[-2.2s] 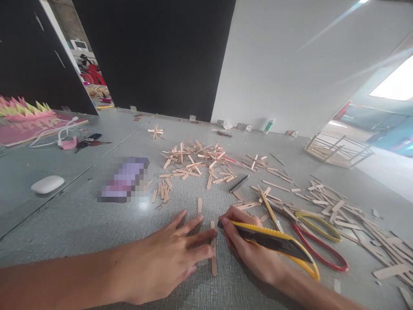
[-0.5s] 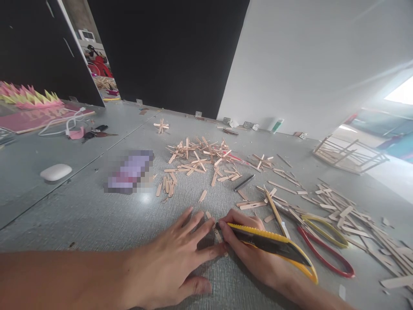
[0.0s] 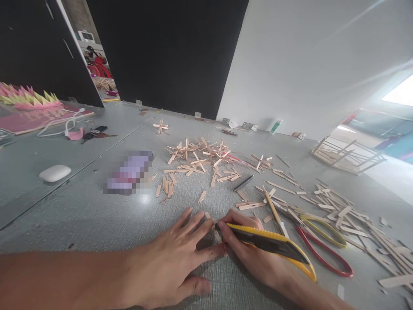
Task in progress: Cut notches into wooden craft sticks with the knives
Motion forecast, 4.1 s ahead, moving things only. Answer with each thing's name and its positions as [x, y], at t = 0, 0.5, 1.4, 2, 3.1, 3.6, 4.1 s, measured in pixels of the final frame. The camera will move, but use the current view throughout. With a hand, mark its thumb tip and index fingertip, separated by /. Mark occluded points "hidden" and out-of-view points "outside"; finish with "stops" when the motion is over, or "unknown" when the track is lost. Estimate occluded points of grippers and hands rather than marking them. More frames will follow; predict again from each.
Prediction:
large yellow and black utility knife: [265, 241] [265, 243] [265, 248] [266, 237] [262, 240] [263, 252] [265, 247]
left hand: [206, 286]/[232, 245] [205, 284]/[232, 244] [213, 289]/[234, 245] stops
right hand: [219, 223]/[223, 238] [219, 224]/[223, 240] [220, 223]/[229, 245] [221, 222]/[231, 238] [219, 222]/[227, 239] [220, 223]/[228, 243] [224, 224]/[229, 246]

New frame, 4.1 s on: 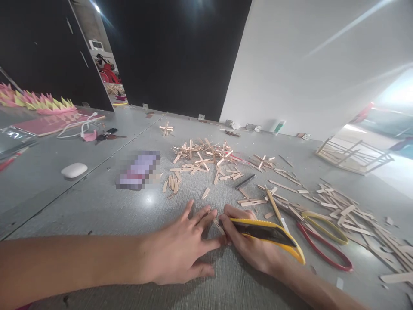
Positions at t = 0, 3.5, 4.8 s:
large yellow and black utility knife: [261, 231] [245, 189] [245, 189]
marked wooden craft stick: [220, 226] [223, 220] [211, 233]
slim yellow craft knife: [276, 208] [276, 208] [237, 220]
left hand: [217, 272]/[230, 238] [215, 219]/[215, 225] [209, 231]/[201, 240]
right hand: [226, 215]/[230, 236] [251, 224]/[230, 211] [254, 231]/[238, 230]

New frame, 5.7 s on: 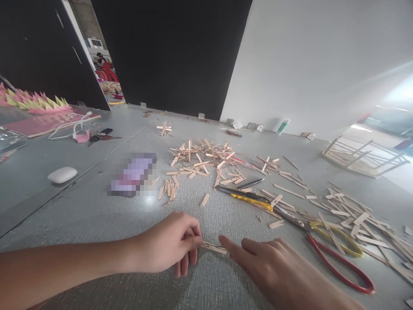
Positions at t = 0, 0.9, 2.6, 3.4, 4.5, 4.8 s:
marked wooden craft stick: [209, 246] [209, 245] [209, 245] [208, 240] [205, 238] [205, 237]
right hand: [258, 263]/[221, 240] [256, 263]/[225, 247] [240, 261]/[227, 257] [249, 245]/[223, 238] [240, 241]/[222, 236] [231, 254]/[218, 236]

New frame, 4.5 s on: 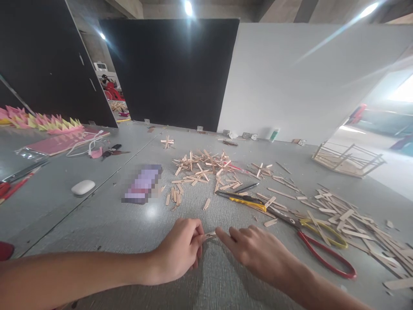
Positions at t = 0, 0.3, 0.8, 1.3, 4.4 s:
marked wooden craft stick: [208, 235] [209, 235] [205, 236] [206, 233] [215, 222]
slim yellow craft knife: hidden hidden hidden [219, 237] [228, 234]
left hand: [209, 235]/[202, 247] [208, 236]/[202, 248] [205, 241]/[203, 249] [206, 235]/[201, 248] [201, 238]/[213, 232]
right hand: [238, 238]/[223, 234] [230, 248]/[219, 234] [218, 254]/[211, 238] [239, 243]/[217, 226] [226, 238]/[234, 264]

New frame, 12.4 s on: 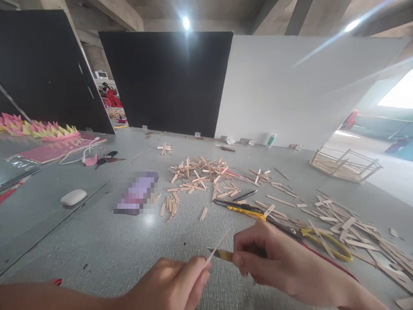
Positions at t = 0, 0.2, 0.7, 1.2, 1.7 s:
marked wooden craft stick: hidden [210, 245] [207, 252] [205, 259] [205, 269]
slim yellow craft knife: [230, 257] [223, 255] [224, 262] [217, 259] [218, 270]
right hand: [230, 257]/[250, 278] [224, 258]/[241, 280] [232, 263]/[233, 284] [221, 261]/[227, 276] [223, 266]/[226, 286]

